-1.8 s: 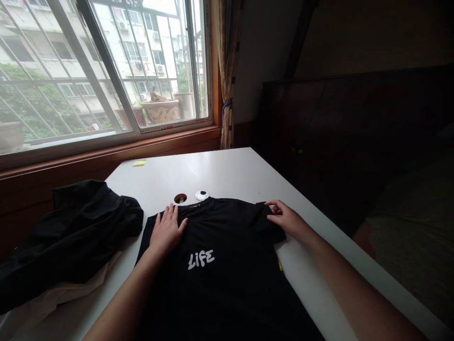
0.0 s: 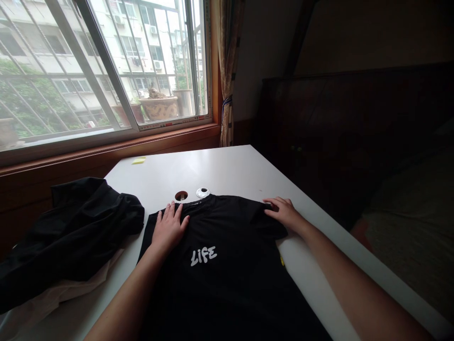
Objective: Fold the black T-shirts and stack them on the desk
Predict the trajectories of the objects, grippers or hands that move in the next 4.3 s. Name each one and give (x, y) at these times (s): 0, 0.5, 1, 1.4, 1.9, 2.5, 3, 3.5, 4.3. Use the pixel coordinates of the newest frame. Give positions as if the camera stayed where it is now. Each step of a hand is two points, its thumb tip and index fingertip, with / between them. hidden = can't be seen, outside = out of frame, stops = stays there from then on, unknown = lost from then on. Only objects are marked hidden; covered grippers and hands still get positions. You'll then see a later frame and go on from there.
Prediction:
right hand: (266, 210)/(263, 202) (272, 203)/(273, 196) (256, 221)/(249, 205) (264, 218)/(258, 218) (277, 245)/(267, 232) (271, 240)/(271, 235) (275, 254)/(273, 251) (275, 246)/(276, 243) (271, 245)/(268, 243)

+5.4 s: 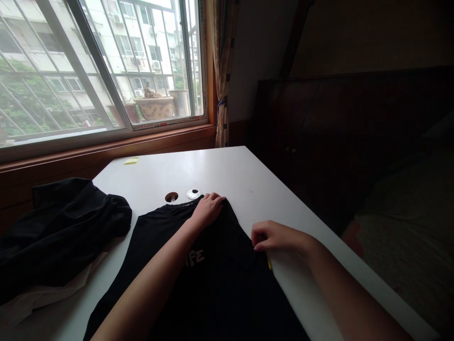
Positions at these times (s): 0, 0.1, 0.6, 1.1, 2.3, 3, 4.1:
left hand: (222, 205)/(226, 198) (222, 203)/(225, 197) (226, 199)/(228, 199) (244, 228)/(245, 213) (239, 219)/(243, 213) (235, 207)/(237, 195) (234, 213)/(235, 199)
right hand: (256, 251)/(255, 248) (257, 252)/(256, 249) (259, 255)/(259, 252) (258, 250)/(265, 248) (255, 248)/(265, 244) (257, 260)/(265, 245) (255, 245)/(264, 241)

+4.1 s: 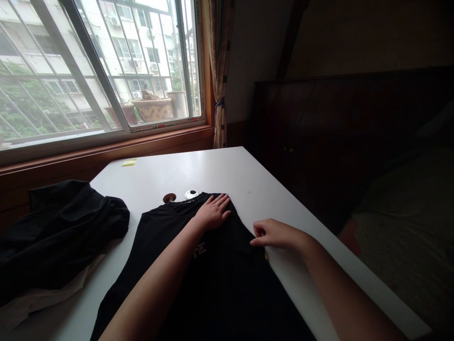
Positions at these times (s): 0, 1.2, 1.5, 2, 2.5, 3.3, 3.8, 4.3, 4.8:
black T-shirt with white "Life" print: (204, 275) (205, 274) (205, 274) (205, 274) (205, 275) (206, 277) (206, 277) (206, 277) (209, 287)
left hand: (231, 213)/(232, 199) (218, 215)/(222, 205) (212, 226)/(215, 210) (208, 217)/(211, 202) (212, 224)/(220, 220) unknown
right hand: (252, 245)/(261, 240) (254, 257)/(252, 251) (253, 251)/(253, 251) (252, 248)/(253, 248) (242, 232)/(240, 232) (242, 230)/(236, 216) (246, 236)/(239, 218) (245, 235)/(241, 219) (263, 270)/(258, 244)

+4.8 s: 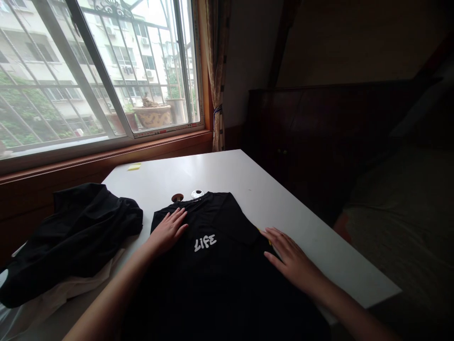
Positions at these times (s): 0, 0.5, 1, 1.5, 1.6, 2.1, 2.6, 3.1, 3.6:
black T-shirt with white "Life" print: (221, 274) (220, 276) (227, 264) (231, 252) (232, 251) (237, 254) (242, 256) (252, 254) (251, 256)
left hand: (187, 226)/(189, 212) (183, 229)/(183, 213) (180, 217)/(177, 206) (179, 209)/(171, 201) (178, 208)/(171, 200) (177, 211)/(167, 204) (176, 236)/(162, 223) (172, 243)/(169, 228) (178, 222)/(175, 210)
right hand: (267, 254)/(261, 233) (273, 256)/(267, 251) (259, 218)/(256, 218) unknown

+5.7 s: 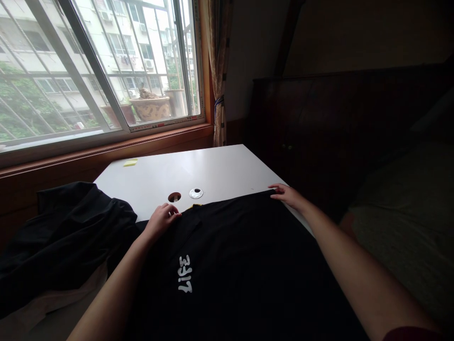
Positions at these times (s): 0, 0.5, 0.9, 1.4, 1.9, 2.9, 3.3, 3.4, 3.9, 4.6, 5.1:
left hand: (180, 213)/(178, 216) (180, 212)/(178, 216) (193, 204)/(195, 203) (209, 203)/(209, 205) (207, 201)/(207, 203) (228, 210)/(234, 204) (233, 212)/(233, 199) (234, 212)/(234, 200) (242, 209)/(242, 199) (230, 209)/(226, 195) (232, 222)/(228, 206)
right hand: (271, 195)/(269, 188) (268, 191)/(269, 191) (272, 195)/(269, 187) (273, 194)/(271, 190) (270, 190)/(271, 191) (267, 189)/(268, 189) (267, 188)/(270, 189) (268, 188)/(271, 189) (258, 198)/(253, 197) (262, 195)/(260, 185) unknown

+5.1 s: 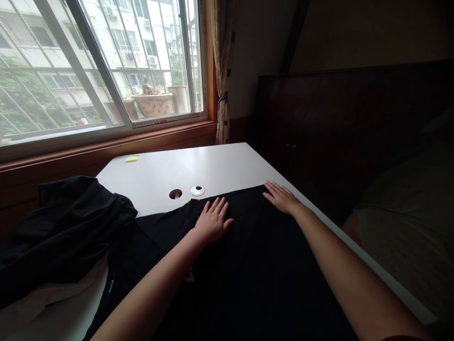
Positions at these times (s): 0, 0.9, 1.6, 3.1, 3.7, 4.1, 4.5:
left hand: (233, 221)/(228, 204) (208, 226)/(211, 209) (196, 223)/(205, 211) unknown

